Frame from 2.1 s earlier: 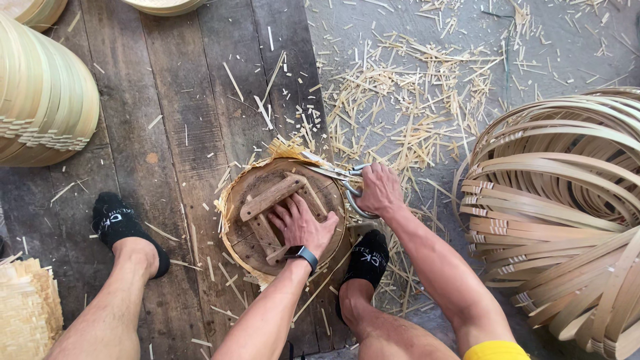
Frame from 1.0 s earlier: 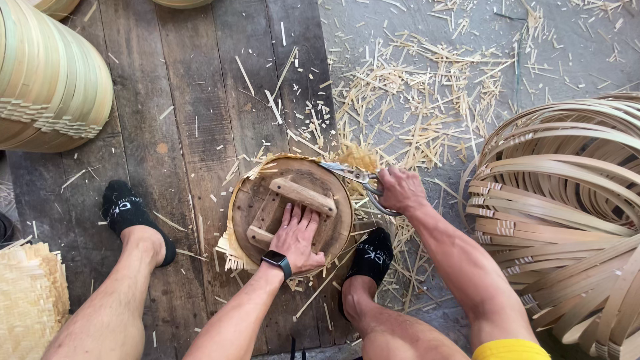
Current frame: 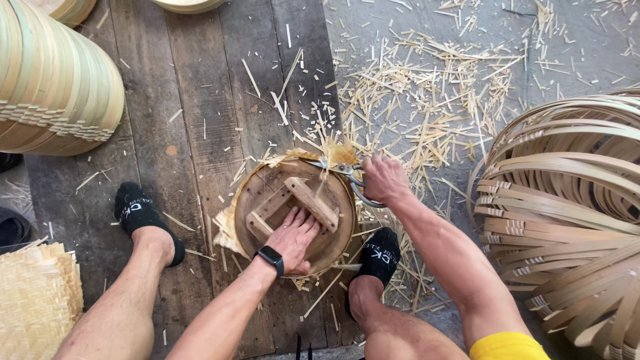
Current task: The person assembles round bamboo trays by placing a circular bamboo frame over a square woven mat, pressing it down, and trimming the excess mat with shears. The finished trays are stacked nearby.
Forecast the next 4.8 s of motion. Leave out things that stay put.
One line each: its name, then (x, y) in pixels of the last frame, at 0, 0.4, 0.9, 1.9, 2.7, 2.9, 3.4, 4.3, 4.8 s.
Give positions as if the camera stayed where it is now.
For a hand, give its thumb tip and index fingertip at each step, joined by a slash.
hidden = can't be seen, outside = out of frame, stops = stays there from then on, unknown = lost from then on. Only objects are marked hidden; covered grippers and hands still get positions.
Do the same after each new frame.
metal shears: (347, 171) (344, 170) (343, 167) (343, 176) (366, 180) (353, 172) (359, 180) (422, 172) (422, 172)
left hand: (302, 268)/(315, 219) (339, 214)/(293, 186) (330, 235)/(299, 188) (326, 207)/(281, 192) (333, 238)/(308, 197) (331, 238)/(307, 194) (329, 254)/(314, 208) (317, 160)/(312, 161) (325, 172)/(316, 169)
right hand: (372, 176)/(372, 167) (358, 185)/(372, 164) (353, 182)/(365, 158) (354, 194)/(365, 171) (382, 193)/(387, 173) (362, 184)/(369, 158) (379, 170)/(377, 169) (364, 212)/(362, 184) (348, 221)/(351, 225)

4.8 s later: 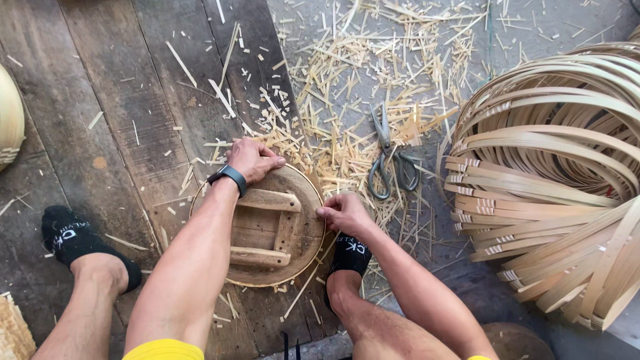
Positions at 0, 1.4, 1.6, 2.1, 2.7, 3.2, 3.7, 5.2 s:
round wooden mold with handles: (262, 226) (260, 209) (260, 188) (260, 188) (278, 186) (296, 209) (323, 221) (257, 181)
round woven bamboo tray: (260, 226) (262, 209) (262, 187) (263, 188) (247, 180) (148, 166) (237, 198) outside
left hand: (286, 161)/(276, 158) (209, 224)/(210, 228) (222, 235)/(214, 229) (263, 247)/(258, 245) (237, 240)/(206, 202) (38, 184)/(62, 172) (170, 161)/(152, 159) outside
right hand: (317, 210)/(321, 213) (320, 206)/(326, 195) (324, 189)/(328, 180) (322, 199)/(328, 196) (287, 175)/(257, 170) (346, 187)/(309, 183) (348, 217)/(339, 218) (339, 199)/(340, 198)

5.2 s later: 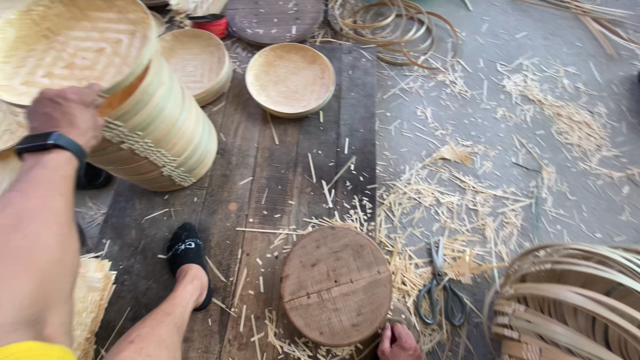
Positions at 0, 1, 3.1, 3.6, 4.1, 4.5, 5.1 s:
round woven bamboo tray: (70, 45) (64, 65) (72, 82) (72, 82) (72, 82) hidden hidden
square woven bamboo mat: (92, 300) (92, 300) (26, 302) (14, 309) (55, 304) (334, 288) (334, 282)
left hand: (104, 105)/(117, 84) (115, 121)/(112, 105) (143, 318)/(103, 307) (119, 308)/(115, 314) (173, 330)/(159, 325) (308, 324)/(302, 327) (284, 258)/(273, 247)
right hand: (386, 317)/(387, 317) (380, 285)/(383, 276) unknown

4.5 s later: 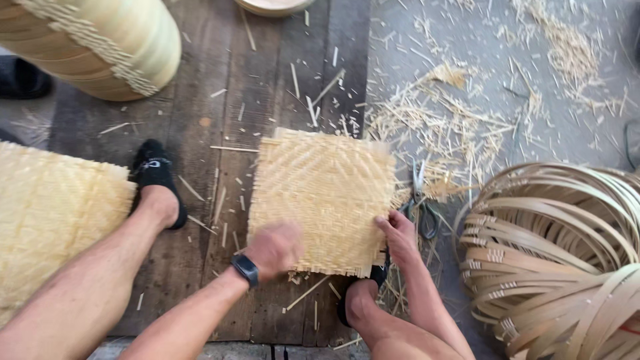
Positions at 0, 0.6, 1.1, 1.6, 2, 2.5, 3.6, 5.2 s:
square woven bamboo mat: (322, 203) (327, 194) (320, 194) (325, 191) (333, 185) (322, 185) (319, 223) (324, 222)
left hand: (295, 237)/(289, 241) (268, 177)/(257, 166) (265, 199)/(241, 187) (270, 201)/(260, 199) (288, 209)/(279, 212) (272, 199)/(252, 193) (294, 261)/(295, 261) (344, 308)/(340, 304)
right hand: (378, 215)/(377, 211) (372, 227)/(370, 230) (377, 221)/(390, 213) (370, 214)/(389, 203) (324, 237)/(327, 208) (325, 236)/(327, 206) outside unknown

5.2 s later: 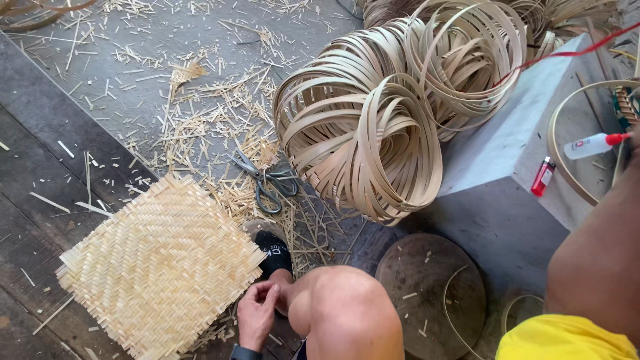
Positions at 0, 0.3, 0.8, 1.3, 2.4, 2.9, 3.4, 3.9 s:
circular bamboo hoop: (600, 145) hidden hidden hidden outside (191, 121) (202, 268) (217, 288)
red plastic string: hidden (432, 84) (85, 310) (173, 224) (241, 2) stops
left hand: (276, 287)/(274, 287) (267, 273)/(238, 257) outside/(18, 312) (46, 325)/(54, 290) (126, 285)/(120, 267) (220, 302)/(164, 281) outside/(95, 282) outside/(76, 290)

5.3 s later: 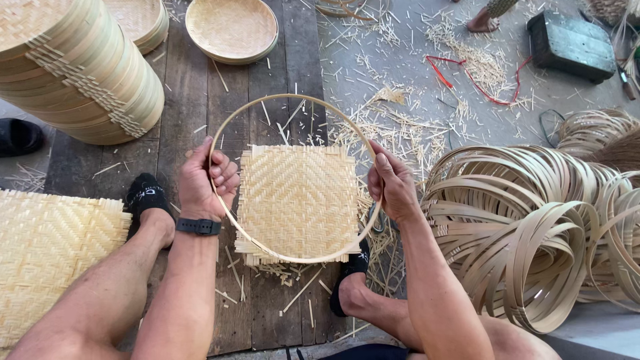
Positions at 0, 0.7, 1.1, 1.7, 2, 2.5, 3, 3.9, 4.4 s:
circular bamboo hoop: (296, 178) (296, 206) (296, 206) (297, 212) (298, 210) (298, 210) (302, 209) stops
left hand: (202, 138)/(214, 158) (248, 204)/(245, 194) (248, 205)/(244, 195) (252, 210)/(246, 202) (251, 210)/(246, 204) (261, 190)/(255, 178) (302, 160)/(301, 156) (300, 163)/(302, 161) (303, 161)/(293, 176)
right hand: (379, 159)/(369, 146) (348, 204)/(349, 189) (349, 206)/(352, 201) (347, 206)/(351, 200) (347, 205)/(352, 200) (320, 240)/(326, 194) (299, 272)/(285, 230) (289, 220)/(293, 203) (313, 159)/(312, 163)

